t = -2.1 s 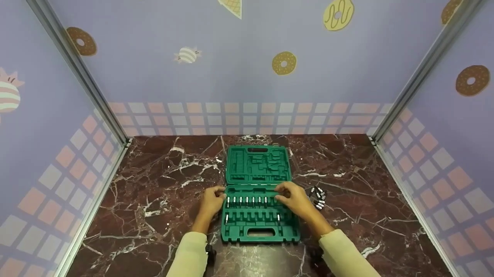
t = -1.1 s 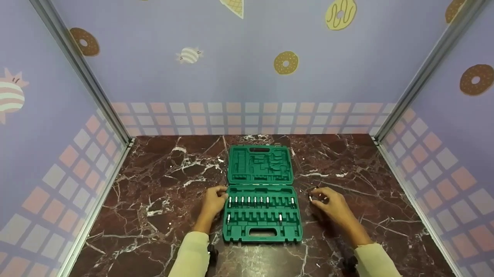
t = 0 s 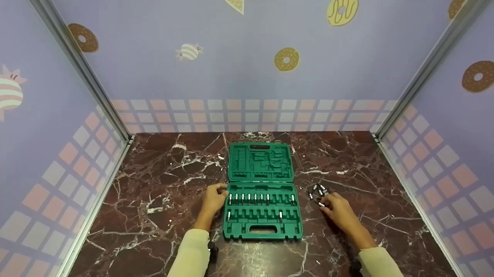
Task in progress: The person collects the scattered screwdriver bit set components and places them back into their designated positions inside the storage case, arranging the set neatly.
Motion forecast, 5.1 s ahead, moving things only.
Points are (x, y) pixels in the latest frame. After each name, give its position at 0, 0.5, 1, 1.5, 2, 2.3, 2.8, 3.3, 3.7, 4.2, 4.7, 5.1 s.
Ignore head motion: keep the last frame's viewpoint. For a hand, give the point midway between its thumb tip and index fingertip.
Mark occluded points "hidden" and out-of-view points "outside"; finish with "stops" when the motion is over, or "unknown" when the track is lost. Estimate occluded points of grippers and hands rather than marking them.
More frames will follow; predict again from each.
silver screwdriver bit socket: (322, 205) (323, 205) (327, 204) (325, 200) (312, 198) (301, 199) (287, 196) (276, 195) stops
right hand: (319, 203) (319, 203) (324, 201) (322, 198) (308, 195) (297, 195) (284, 192) (273, 193) stops

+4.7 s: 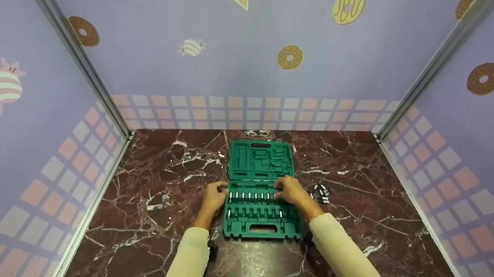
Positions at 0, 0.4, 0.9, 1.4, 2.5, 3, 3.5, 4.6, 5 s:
right hand: (271, 189) (271, 189) (270, 188) (272, 188) (308, 188) (318, 196) stops

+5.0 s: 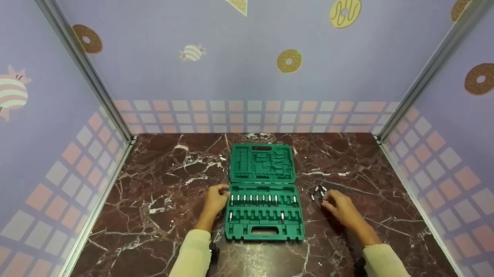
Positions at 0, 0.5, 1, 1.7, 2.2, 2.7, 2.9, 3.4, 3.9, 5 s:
silver screwdriver bit socket: (324, 202) (311, 200) (298, 197) (284, 197) stops
right hand: (320, 199) (307, 197) (293, 194) (280, 195) (279, 195) (277, 192) (278, 191) (278, 191) (280, 192) (311, 194)

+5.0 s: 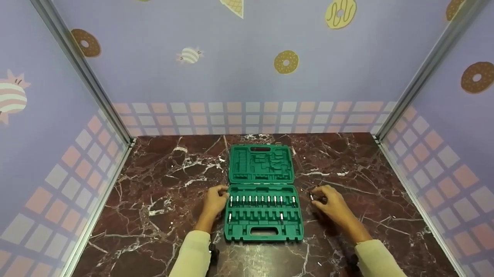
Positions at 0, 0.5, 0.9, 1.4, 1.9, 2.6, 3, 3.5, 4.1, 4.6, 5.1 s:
silver screwdriver bit socket: (325, 199) (325, 199) (326, 200) (325, 200) (324, 201) (309, 198) (301, 198) (293, 198) (288, 199) stops
right hand: (310, 194) (320, 196) (322, 197) (322, 198) (319, 198) (304, 195) (297, 195) (289, 195) (284, 195) stops

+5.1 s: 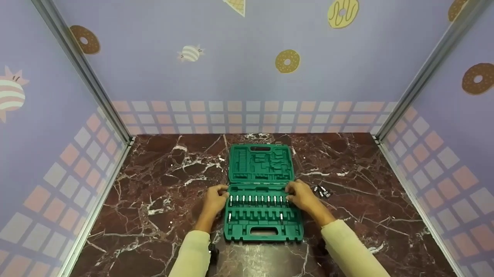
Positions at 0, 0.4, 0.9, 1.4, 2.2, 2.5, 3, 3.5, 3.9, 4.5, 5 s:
silver screwdriver bit socket: (327, 194) (327, 194) (327, 194) (327, 194) (327, 194) (327, 194) (329, 195) (329, 196) (327, 196) (312, 194) (290, 194)
right hand: (284, 192) (283, 192) (284, 191) (298, 189) (322, 191) (324, 192) (324, 194) (323, 196) (322, 195) (308, 190) (286, 191)

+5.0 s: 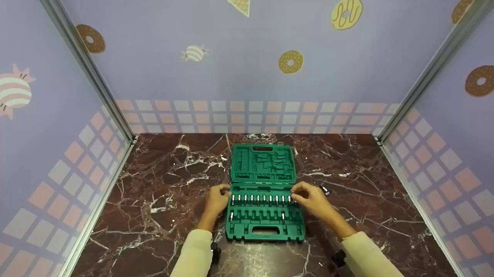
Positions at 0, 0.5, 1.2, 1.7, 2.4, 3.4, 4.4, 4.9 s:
silver screwdriver bit socket: (292, 194) (269, 198) (244, 211) (239, 213) stops
right hand: (288, 191) (266, 195) (241, 209) (236, 209) (234, 208) (235, 207) (239, 208) (248, 206)

